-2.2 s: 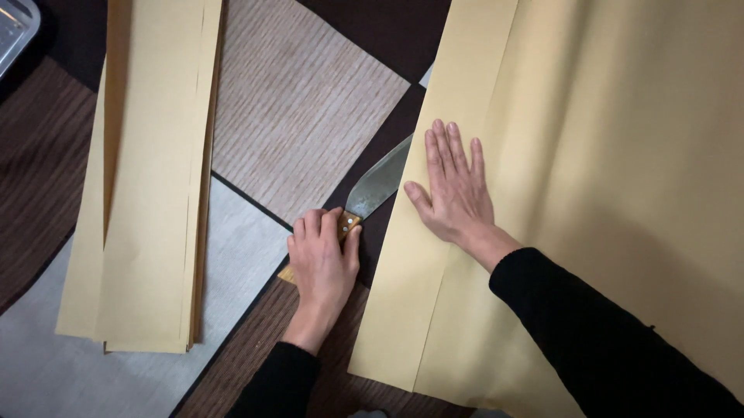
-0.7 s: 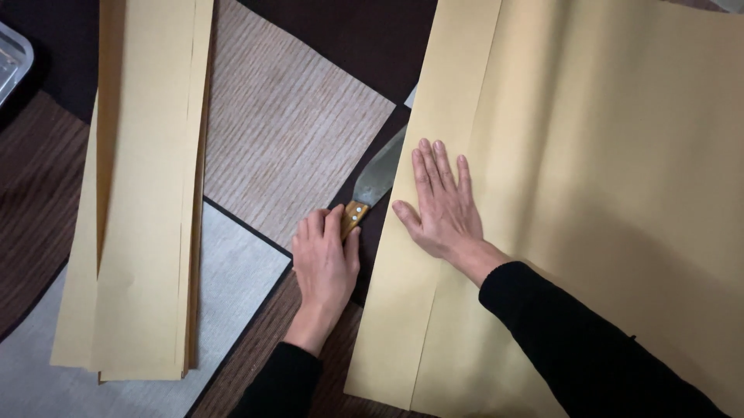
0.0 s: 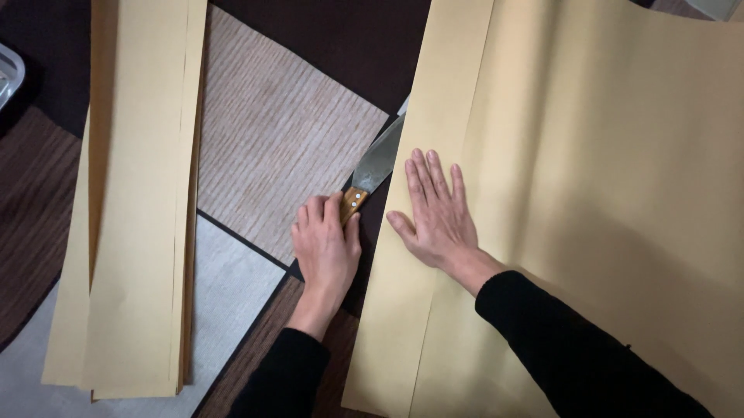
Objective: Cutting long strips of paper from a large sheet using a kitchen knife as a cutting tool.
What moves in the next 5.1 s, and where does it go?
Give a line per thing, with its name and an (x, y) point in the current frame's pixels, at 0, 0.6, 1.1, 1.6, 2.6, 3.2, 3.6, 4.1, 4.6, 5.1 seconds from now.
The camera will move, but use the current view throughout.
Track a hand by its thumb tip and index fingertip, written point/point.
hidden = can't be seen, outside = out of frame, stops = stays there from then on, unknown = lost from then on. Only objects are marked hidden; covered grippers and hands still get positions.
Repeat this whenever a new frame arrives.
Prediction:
kitchen knife with wooden handle: (366, 178) (374, 144) (378, 120) (382, 107) (387, 85) (393, 59) (396, 38) (398, 17) outside outside
left hand: (358, 219)/(341, 196) (363, 189)/(347, 170) (367, 169)/(350, 148) (369, 162)/(352, 140) (372, 141)/(355, 121) (377, 116)/(360, 96) (379, 98)/(361, 77) (380, 78)/(362, 57) (383, 61)/(366, 39) (383, 50)/(365, 33)

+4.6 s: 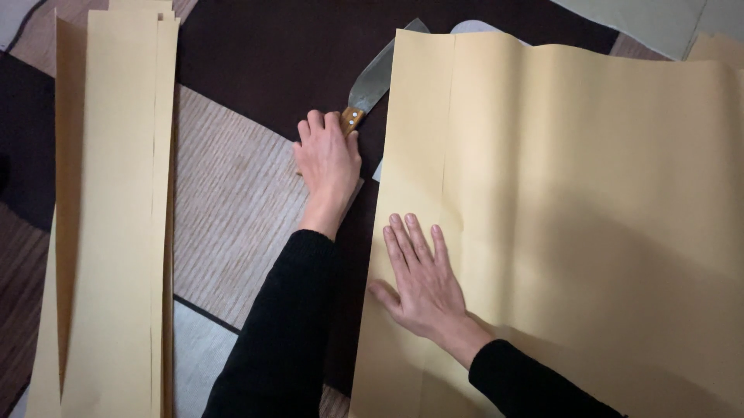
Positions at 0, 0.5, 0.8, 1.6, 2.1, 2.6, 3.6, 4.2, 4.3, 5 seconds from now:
kitchen knife with wooden handle: (363, 96) (359, 87) (349, 108) outside outside outside outside outside outside (251, 408)
long strip of tan paper: (407, 251) (407, 251) (407, 251) (407, 251) (407, 251) (406, 276) (255, 330) (158, 294) (158, 289) (125, 326)
left hand: (356, 138)/(337, 120) (355, 127)/(336, 113) (344, 147)/(323, 133) outside/(280, 404) outside outside outside outside outside (258, 411)/(235, 380)
right hand: (369, 284)/(387, 228) (369, 287)/(387, 229) (370, 287)/(385, 233) (384, 321)/(390, 285) (403, 371)/(409, 329) (405, 356)/(426, 316) (258, 337)/(261, 281) (201, 397)/(211, 348) (213, 400)/(219, 352) (438, 401)/(440, 357)

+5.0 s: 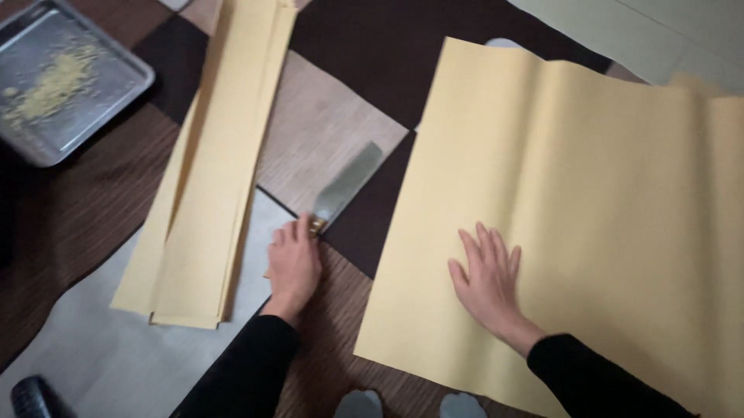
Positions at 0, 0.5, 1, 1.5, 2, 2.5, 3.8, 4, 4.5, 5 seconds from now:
large sheet of tan paper: (575, 232) (575, 232) (561, 224) (570, 236) (568, 251) (569, 264) (567, 277) (565, 277) stops
left hand: (316, 245)/(307, 215) (377, 261)/(360, 229) (377, 270)/(372, 235) (422, 301)/(422, 257) (405, 315)/(419, 278) (413, 321)/(426, 281) (412, 325)/(427, 288) stops
right hand: (453, 263)/(461, 233) (444, 283)/(454, 243) (428, 282)/(441, 238) (435, 237)/(442, 256) (443, 257)/(453, 265) (454, 276)/(462, 280) (462, 280)/(470, 283) stops

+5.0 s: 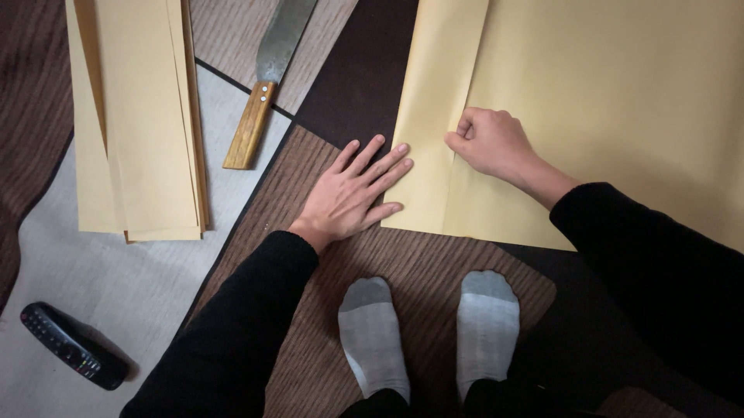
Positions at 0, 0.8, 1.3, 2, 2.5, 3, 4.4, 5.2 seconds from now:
large sheet of tan paper: (575, 116) (576, 111) (574, 107) (571, 101) (573, 100) (572, 105) (576, 105) (582, 97)
left hand: (401, 208)/(411, 160) (402, 207)/(412, 159) (392, 213)/(402, 167) (393, 215)/(402, 171) (393, 215)/(403, 170) (392, 215)/(403, 169) (384, 257)/(399, 225) (383, 218)/(390, 171)
right hand: (455, 142)/(463, 143) (456, 142)/(462, 144) (450, 140)/(464, 147) (401, 175)/(389, 148) (402, 166)/(389, 136) (407, 137)/(390, 109) (413, 139)/(389, 110) (403, 149)/(385, 122)

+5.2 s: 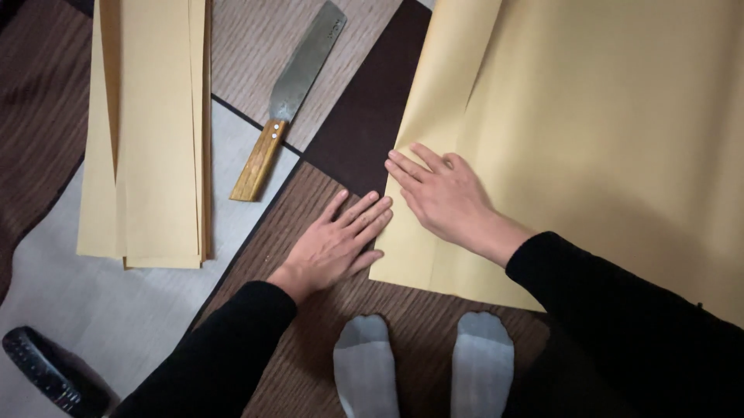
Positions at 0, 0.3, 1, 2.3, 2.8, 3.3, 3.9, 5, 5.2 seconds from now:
large sheet of tan paper: (572, 153) (567, 154) (566, 146) (561, 84) (543, 72) (539, 70) (540, 65) (535, 18) (539, 22)
left hand: (382, 255)/(391, 211) (382, 256)/(392, 212) (381, 254)/(389, 213) (395, 134)/(402, 87) (391, 128)/(401, 83) (390, 129)/(399, 85) (394, 113)/(400, 85) (401, 55)/(409, 12) (400, 55)/(408, 13)
right hand: (404, 190)/(388, 164) (414, 149)/(399, 124) (407, 167)/(394, 141) (403, 83)/(393, 62) (407, 27)/(402, 6) (398, 54)/(396, 26) (405, 0)/outside outside outside

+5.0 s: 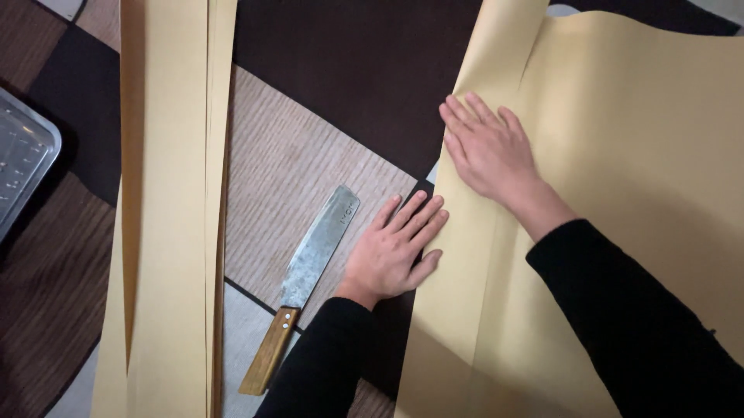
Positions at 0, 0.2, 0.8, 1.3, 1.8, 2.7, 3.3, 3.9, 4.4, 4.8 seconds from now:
left hand: (439, 253)/(446, 210) (437, 254)/(444, 210) (441, 249)/(447, 208) (439, 249)/(446, 206) (440, 250)/(446, 208) (442, 256)/(442, 223) (438, 248)/(445, 205) (434, 255)/(440, 208) (436, 264)/(435, 222) (442, 282)/(438, 230)
right hand: (449, 136)/(443, 109) (448, 118)/(445, 92) (424, 154)/(443, 113) (436, 87)/(456, 47) (443, 50)/(461, 12) (404, 196)/(435, 152) (430, 68)/(453, 31) (429, 97)/(449, 57) (398, 231)/(419, 186) (398, 217)/(418, 171)

